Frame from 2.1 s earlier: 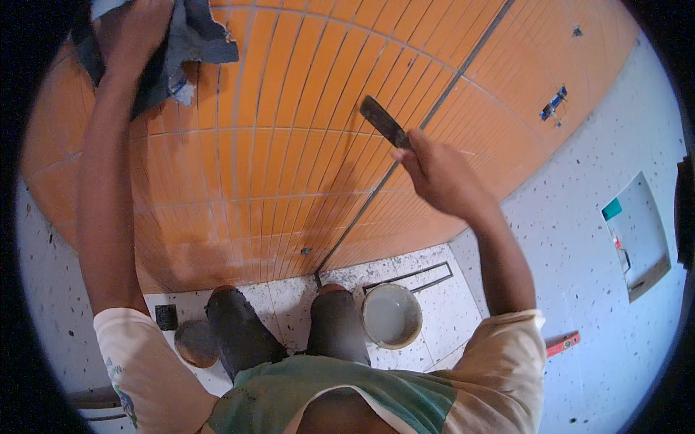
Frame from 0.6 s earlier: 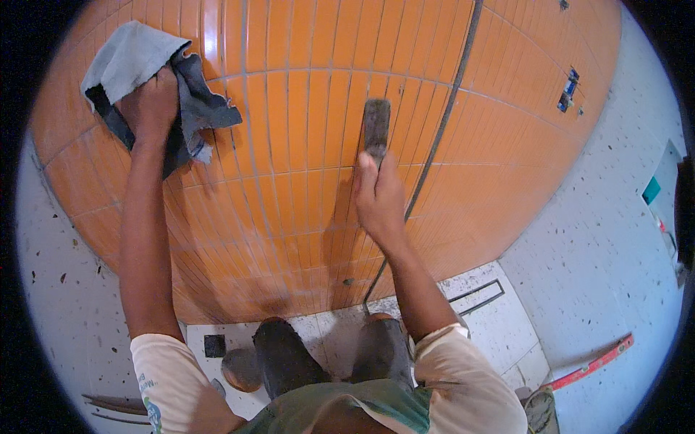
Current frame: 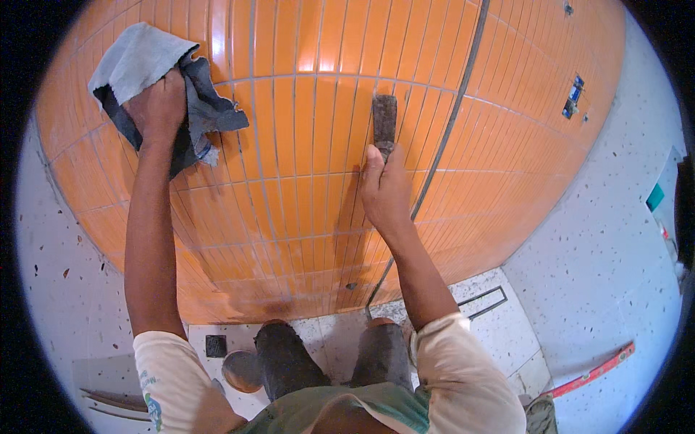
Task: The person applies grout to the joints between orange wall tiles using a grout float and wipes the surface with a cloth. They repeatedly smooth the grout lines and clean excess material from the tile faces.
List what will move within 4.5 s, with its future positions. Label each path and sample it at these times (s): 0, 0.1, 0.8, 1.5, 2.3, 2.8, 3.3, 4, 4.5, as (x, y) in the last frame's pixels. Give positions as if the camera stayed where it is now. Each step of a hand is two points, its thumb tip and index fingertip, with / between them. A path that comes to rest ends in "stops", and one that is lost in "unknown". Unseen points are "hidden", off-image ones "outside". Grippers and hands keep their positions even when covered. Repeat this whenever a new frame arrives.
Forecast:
gray-blue cloth rag: (168, 82) (165, 85) (164, 85) (163, 86) (178, 83) (304, 153) (183, 141) stops
dark metal putty knife: (384, 132) (380, 138) (377, 144) (379, 133) (419, 236) (451, 166) (410, 97) (425, 97) (380, 85)
left hand: (168, 68)/(163, 64) (167, 72)/(166, 71) (165, 75)/(162, 75) (165, 74)/(161, 73) (190, 71)/(184, 63) (288, 168)/(292, 145) (204, 137)/(186, 109) (203, 139)/(185, 122) (208, 139)/(190, 120)
right hand: (368, 155)/(374, 159) (367, 159)/(374, 163) (365, 161)/(373, 163) (366, 157)/(371, 162) (413, 254)/(407, 255) (454, 193)/(450, 184) (409, 121)/(422, 124) (428, 120)/(442, 124) (386, 109)/(402, 108)

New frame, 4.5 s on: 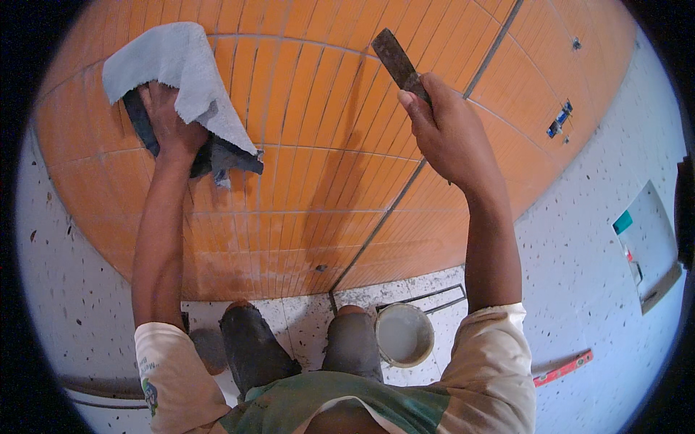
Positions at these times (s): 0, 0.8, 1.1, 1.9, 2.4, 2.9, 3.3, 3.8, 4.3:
dark metal putty knife: (405, 74) (398, 93) (393, 91) (401, 31) outside (410, 18) (392, 72) (361, 81) (340, 111)
right hand: (408, 96)/(419, 98) (399, 116)/(414, 122) (391, 116)/(407, 122) (393, 48)/(408, 63) (407, 6)/(422, 24) (403, 35)/(416, 52) (389, 93)/(402, 104) (360, 103)/(379, 111) (347, 131)/(367, 136)

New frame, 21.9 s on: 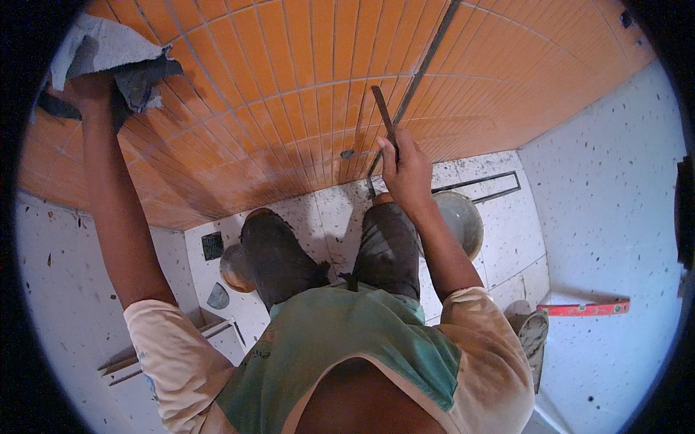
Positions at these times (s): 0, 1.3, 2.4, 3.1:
gray-blue cloth rag: (114, 65) (102, 70) (366, 31) (375, 103)
dark metal putty knife: (387, 119) (398, 113) (385, 181) (399, 190)
right hand: (383, 144)/(391, 130) (396, 134)/(403, 124) (383, 197)/(387, 193) (391, 204)/(396, 199)

